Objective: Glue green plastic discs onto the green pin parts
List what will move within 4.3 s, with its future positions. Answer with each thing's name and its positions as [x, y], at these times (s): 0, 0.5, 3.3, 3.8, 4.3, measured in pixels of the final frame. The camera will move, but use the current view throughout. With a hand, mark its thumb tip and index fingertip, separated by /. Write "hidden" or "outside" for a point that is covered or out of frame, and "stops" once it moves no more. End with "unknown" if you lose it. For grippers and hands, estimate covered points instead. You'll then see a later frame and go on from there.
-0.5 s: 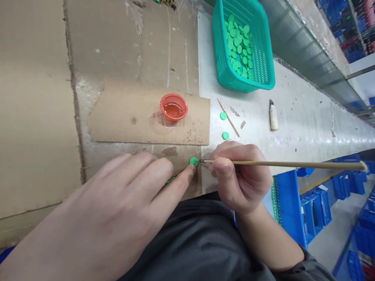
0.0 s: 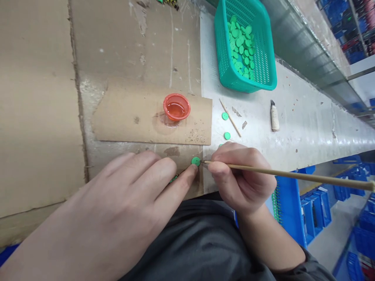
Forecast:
wooden-handled glue brush: [287, 174] [311, 118] [287, 181] [315, 190] [263, 157]
right hand: [209, 167]/[213, 173] [235, 120]/[231, 128] [212, 168]/[211, 174] [244, 161]/[233, 155] [254, 159]/[256, 143]

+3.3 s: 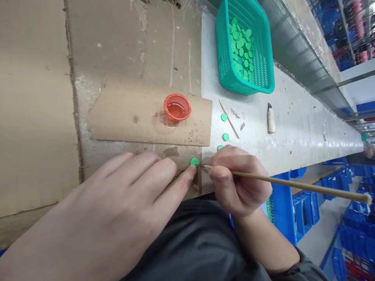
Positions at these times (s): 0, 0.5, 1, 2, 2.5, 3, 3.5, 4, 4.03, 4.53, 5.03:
wooden-handled glue brush: [286, 183] [312, 192] [261, 159] [265, 155] [253, 155] [239, 124] [225, 123] [226, 144] [233, 144] [230, 148] [237, 149]
green plastic disc: [195, 162] [195, 162] [195, 162] [195, 162] [195, 162] [212, 164] [208, 165] [219, 170] [219, 170] [222, 172] [225, 174]
green pin part: hidden hidden hidden [236, 167] [239, 170] [231, 169] [227, 169] hidden hidden hidden hidden
right hand: [213, 170]/[211, 175] [243, 163]/[233, 157] [253, 161]/[256, 145] [253, 166]/[259, 166] [247, 168]/[245, 174] [225, 153]/[230, 170] [219, 155]/[214, 167] [228, 163]/[218, 163] [231, 163]/[223, 164] [226, 169]/[216, 168] [234, 165]/[221, 165]

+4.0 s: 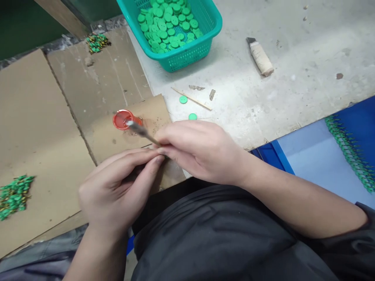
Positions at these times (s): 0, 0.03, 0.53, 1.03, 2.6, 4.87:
wooden-handled glue brush: [145, 133] [152, 130] [158, 134] [162, 132] [346, 141] [249, 95]
green plastic disc: [166, 156] [166, 156] [167, 156] [168, 156] [258, 107] [281, 73]
green pin part: hidden hidden hidden hidden [252, 102] [289, 66]
left hand: [159, 155]/[164, 154] [159, 155]/[164, 154] [160, 155]/[162, 155] [160, 156]/[162, 157] [278, 91]/[261, 98] unknown
right hand: [160, 148]/[150, 153] [161, 147]/[153, 152] [161, 155]/[153, 157] [161, 149]/[154, 153] [332, 141]/[316, 143] [230, 91]/[206, 115]

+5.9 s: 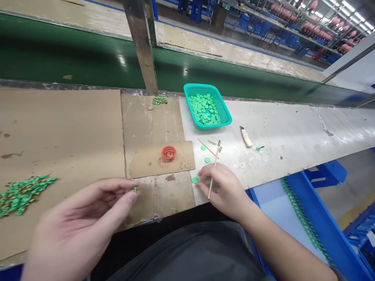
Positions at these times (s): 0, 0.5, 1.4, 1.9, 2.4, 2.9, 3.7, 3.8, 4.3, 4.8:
wooden-handled glue brush: [214, 170] [219, 170] [181, 131] [207, 142] [222, 152] [225, 161] [224, 172] [224, 172] [224, 173] [216, 156]
green plastic disc: [195, 180] [188, 187] stops
green pin part: hidden [155, 191] [158, 198] [168, 204] hidden hidden hidden hidden hidden hidden
right hand: [202, 181]/[203, 185] [200, 177]/[197, 177] [164, 141]/[176, 154] [190, 149]/[190, 157] [197, 159]/[197, 164] [199, 172]/[200, 176] [192, 185]/[192, 188] [192, 185]/[192, 188] [194, 184]/[193, 187] [189, 164]/[188, 170]

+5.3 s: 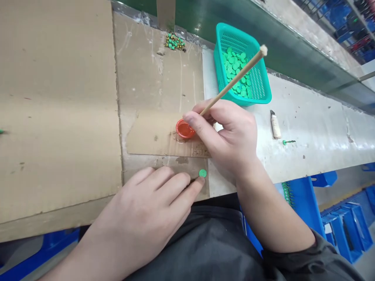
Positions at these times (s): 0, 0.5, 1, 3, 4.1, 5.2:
wooden-handled glue brush: [226, 90] [254, 117] [278, 132] [269, 179] [262, 161] [236, 144]
green pin part: hidden hidden hidden [193, 182] [207, 171] [213, 172]
left hand: [183, 195]/[198, 182] [185, 194]/[201, 180] [185, 194]/[200, 180] [181, 183]/[183, 181] [203, 167]/[202, 172] [208, 174]/[213, 175]
right hand: [184, 110]/[195, 133] [215, 128]/[216, 141] [228, 140]/[225, 148] [259, 160]/[254, 140] [250, 170]/[250, 171] [238, 171]/[221, 167]

